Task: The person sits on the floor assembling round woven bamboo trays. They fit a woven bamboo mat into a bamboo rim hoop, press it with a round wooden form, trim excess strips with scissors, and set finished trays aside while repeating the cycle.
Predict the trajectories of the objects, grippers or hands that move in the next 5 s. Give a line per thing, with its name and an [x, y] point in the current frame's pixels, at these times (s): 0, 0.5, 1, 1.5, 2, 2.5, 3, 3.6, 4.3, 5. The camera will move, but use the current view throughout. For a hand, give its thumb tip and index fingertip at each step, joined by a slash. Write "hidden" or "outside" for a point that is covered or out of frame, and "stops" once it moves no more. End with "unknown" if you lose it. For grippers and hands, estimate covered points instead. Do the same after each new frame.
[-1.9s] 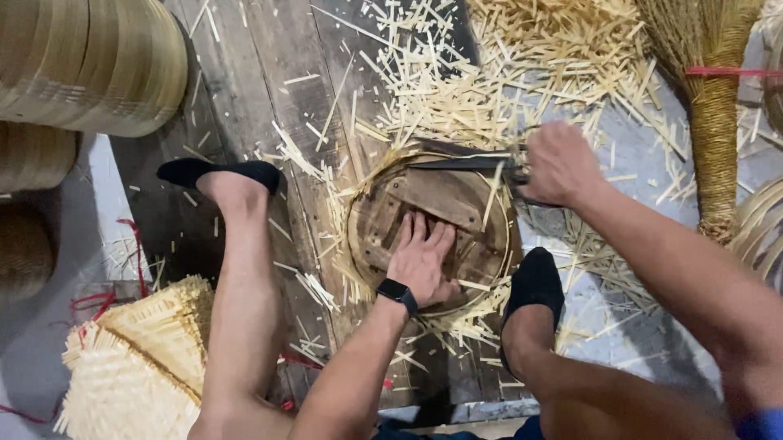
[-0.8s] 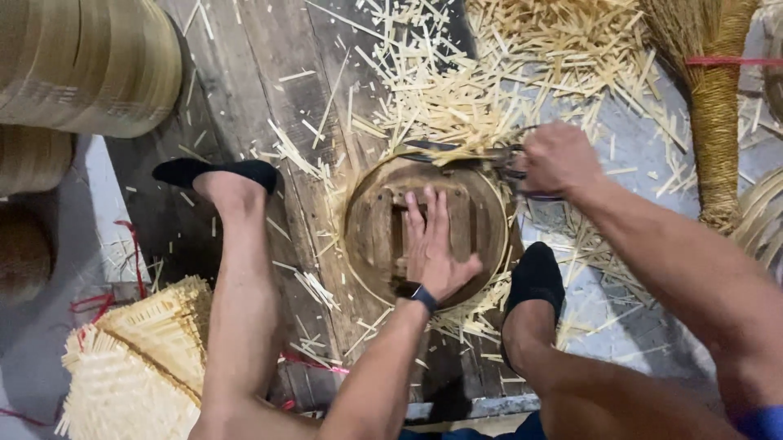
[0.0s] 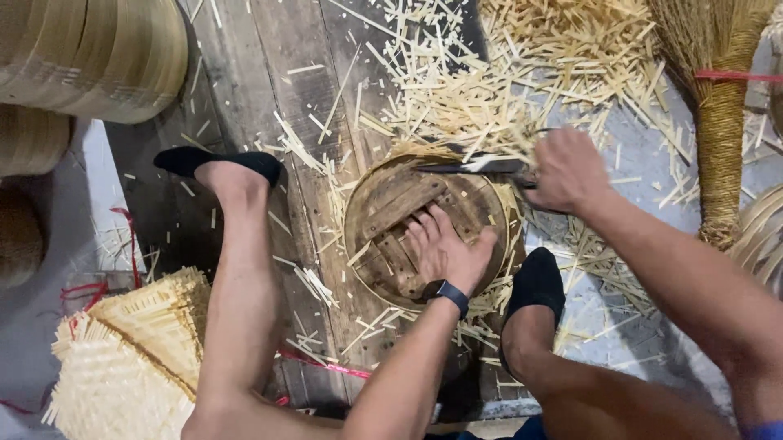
black scissors: [502, 165] [491, 162] [489, 157] [492, 158] [594, 134] stops
round wooden form: [426, 232] [431, 224] [435, 225] [432, 229] [440, 241] [440, 241] [437, 235] [444, 236] [431, 205] [462, 211]
round woven bamboo tray: [426, 232] [431, 224] [436, 225] [432, 229] [435, 240] [450, 238] [439, 234] [443, 236] [430, 206] [416, 191]
left hand: [491, 230]/[427, 205] [489, 257]/[445, 208] [479, 284]/[456, 224] [444, 303]/[455, 241] [448, 233]/[443, 220] [464, 164]/[451, 166] [378, 189]/[369, 197] [373, 269]/[370, 268] [415, 280]/[408, 284] [392, 267]/[369, 229]
right hand: [523, 183]/[556, 164] [521, 177]/[550, 157] [525, 173]/[551, 150] [528, 172]/[550, 155] [603, 175]/[644, 146] [506, 212]/[514, 209] [512, 240]/[521, 234] [518, 245]/[525, 241] [510, 225]/[518, 224] [515, 191]/[477, 191]

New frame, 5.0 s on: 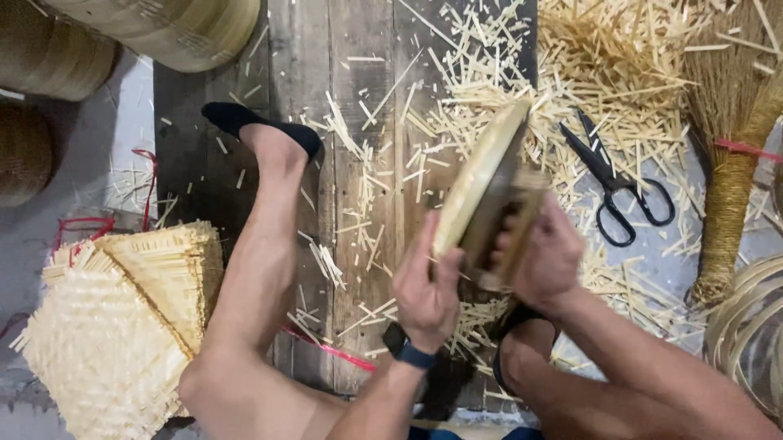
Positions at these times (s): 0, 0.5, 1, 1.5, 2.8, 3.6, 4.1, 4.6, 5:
round wooden form: [502, 210] [618, 228] [531, 193] [504, 203] hidden hidden hidden hidden hidden
round woven bamboo tray: [477, 177] [416, 199] hidden hidden hidden hidden hidden hidden hidden
woven bamboo mat: [104, 342] [104, 342] [104, 342] [53, 323] [484, 208] [486, 204] [472, 217] [486, 207] [486, 207]
bamboo rim hoop: hidden hidden hidden hidden hidden hidden outside outside [523, 353]
left hand: [429, 248]/[409, 210] [392, 252]/[398, 242] [237, 196]/[200, 185] [124, 321]/[132, 322] [405, 219]/[391, 221] [403, 218]/[389, 212] [401, 226]/[375, 216] [497, 184]/[483, 133] [423, 243]/[451, 265]
right hand: [554, 202]/[514, 196] [712, 242]/[662, 199] [608, 201]/[569, 176] [568, 236]/[544, 211] [531, 229]/[568, 200] [479, 254]/[486, 215] outside outside [490, 253]/[522, 204]

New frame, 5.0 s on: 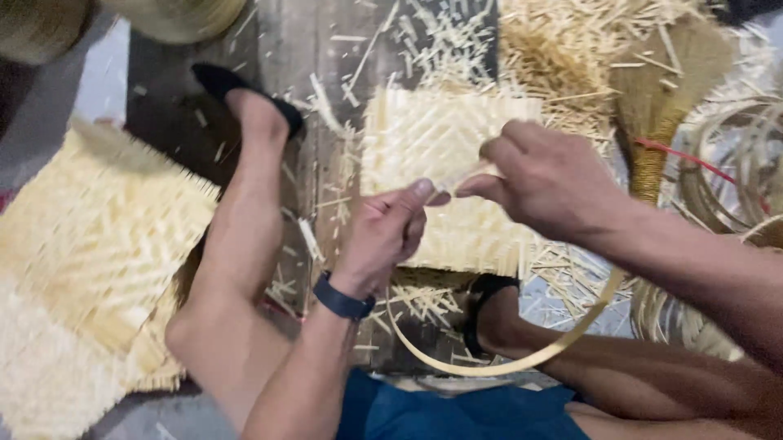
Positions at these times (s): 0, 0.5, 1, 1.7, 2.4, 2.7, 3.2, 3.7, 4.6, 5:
woven bamboo mat: [447, 177] [447, 177] [447, 177] [447, 177] [447, 177] [447, 177] [447, 177] [447, 177] [447, 177] [476, 165]
bamboo rim hoop: [504, 275] [476, 316] [432, 151] [452, 239] [443, 158] [445, 164] [441, 171] [439, 176] [457, 170] [466, 187]
left hand: [416, 183]/[438, 207] [364, 202]/[383, 259] [296, 166]/[323, 174] [375, 163]/[372, 189] [322, 162]/[347, 176] [327, 163]/[347, 170] [360, 187]/[352, 177] [363, 189]/[358, 184] [410, 129]/[398, 107] [445, 93]/[435, 102]
right hand: [473, 192]/[496, 151] [401, 248]/[417, 240] [562, 98]/[524, 129] [507, 140]/[519, 176] [560, 127]/[553, 162] [555, 136]/[543, 157] [520, 175]/[525, 164] [517, 179]/[525, 174] [443, 232]/[464, 176] [429, 253]/[432, 203]

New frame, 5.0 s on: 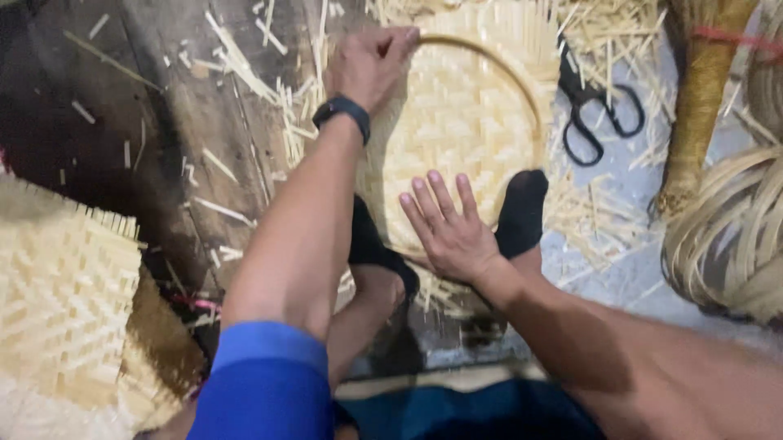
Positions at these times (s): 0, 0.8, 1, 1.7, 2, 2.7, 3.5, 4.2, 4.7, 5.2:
black scissors: [581, 98] [581, 98] [581, 98] [581, 98] [581, 98] [581, 98] [581, 98] [581, 98] [543, 125] [503, 119]
round wooden form: hidden hidden hidden hidden hidden hidden [423, 164] [422, 174] [411, 144] [402, 150]
woven bamboo mat: [453, 141] [454, 142] [454, 133] [450, 132] [434, 142] [415, 152] [432, 165] [432, 175] [427, 138] [417, 147]
bamboo rim hoop: [447, 153] [446, 152] [445, 146] [439, 141] [427, 143] [411, 149] [423, 165] [422, 177] [411, 144] [402, 150]
left hand: [404, 23]/[393, 37] [438, 27]/[419, 65] [436, 14]/[418, 42] [379, 35]/[364, 67] [327, 53]/[330, 65] [292, 126]/[316, 135] [347, 144]/[309, 130] [391, 186]/[350, 131] [459, 175]/[437, 100] [448, 182]/[439, 103]
right hand: [408, 243]/[403, 187] [477, 41]/[477, 24] [485, 37]/[482, 42] [526, 51]/[515, 85] [555, 48]/[554, 63] [524, 127]/[514, 139] [504, 126]/[515, 98] [499, 133]/[499, 107] [545, 165]/[555, 152] [515, 147]/[545, 132]

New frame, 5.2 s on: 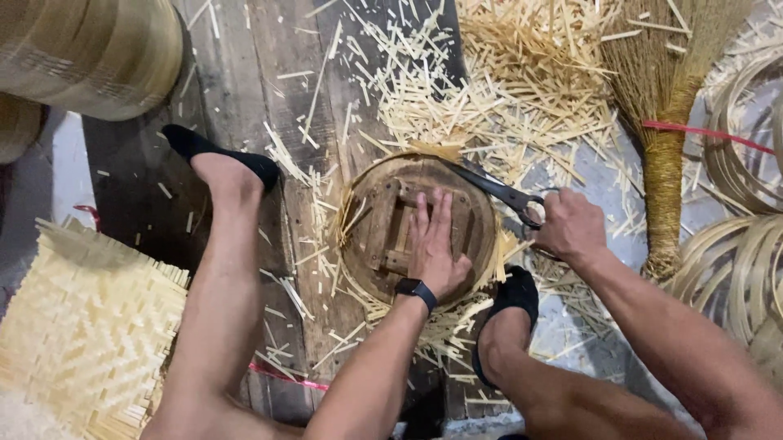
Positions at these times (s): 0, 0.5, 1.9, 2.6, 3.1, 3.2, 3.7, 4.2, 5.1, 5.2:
black scissors: [514, 199] [534, 188] [504, 180] [487, 177] [489, 187] [484, 176] [491, 179] [494, 183] [484, 183] [502, 188]
round wooden form: [417, 230] [421, 234] [413, 239] [423, 247] [423, 244] [422, 239] [424, 241] [421, 246] stops
woven bamboo mat: [420, 232] [421, 236] [414, 239] [423, 247] [423, 244] [422, 239] [424, 241] [421, 246] stops
bamboo rim hoop: [417, 230] [421, 234] [414, 239] [423, 247] [423, 244] [422, 239] [424, 241] [421, 246] stops
left hand: [460, 257]/[446, 192] [450, 274]/[459, 211] [452, 279]/[432, 230] [428, 310]/[446, 260] [470, 262]/[434, 212] [466, 266]/[435, 210] [446, 294]/[452, 230] [418, 301]/[458, 253] [442, 293]/[439, 240] [425, 292]/[440, 245]
right hand: [526, 225]/[556, 210] [549, 198]/[562, 191] [533, 192]/[545, 193] [518, 201]/[544, 185] [510, 208]/[538, 186] [513, 197]/[535, 184] [524, 199]/[542, 189] [523, 204]/[542, 194] [510, 204]/[530, 177] [530, 206]/[548, 198]

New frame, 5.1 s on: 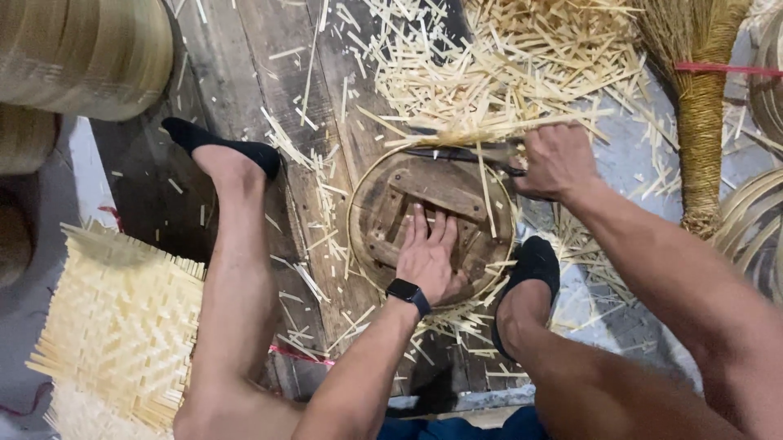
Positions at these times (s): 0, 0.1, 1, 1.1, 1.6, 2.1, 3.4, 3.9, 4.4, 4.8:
black scissors: [489, 154] [510, 158] [617, 120] stops
round wooden form: [431, 226] [428, 227] [437, 232] [437, 232] [437, 232] [428, 222] [426, 205] [508, 181] [515, 208] [531, 241]
woven bamboo mat: [431, 226] [428, 227] [437, 231] [438, 234] [436, 233] [428, 223] [426, 204] [453, 136] [352, 124] [332, 48]
bamboo rim hoop: [431, 226] [428, 227] [437, 231] [438, 234] [436, 233] [428, 223] [426, 204] [453, 136] [352, 124] [332, 48]
left hand: [453, 271]/[447, 217] [435, 270]/[449, 221] [434, 155]/[429, 153] [445, 150]/[438, 147] [451, 151]/[438, 154] [365, 186]/[360, 186] [399, 267]/[394, 275] [411, 232]/[387, 176] [300, 189]/[319, 174] [352, 141]/[357, 135]
right hand: [523, 173]/[544, 142] [544, 174]/[565, 163] [593, 184]/[643, 151] [551, 191]/[569, 177] [499, 211]/[509, 215] [503, 232]/[512, 227] [505, 210]/[519, 190] [586, 154]/[533, 142] [578, 175]/[533, 169] [583, 156]/[534, 155]

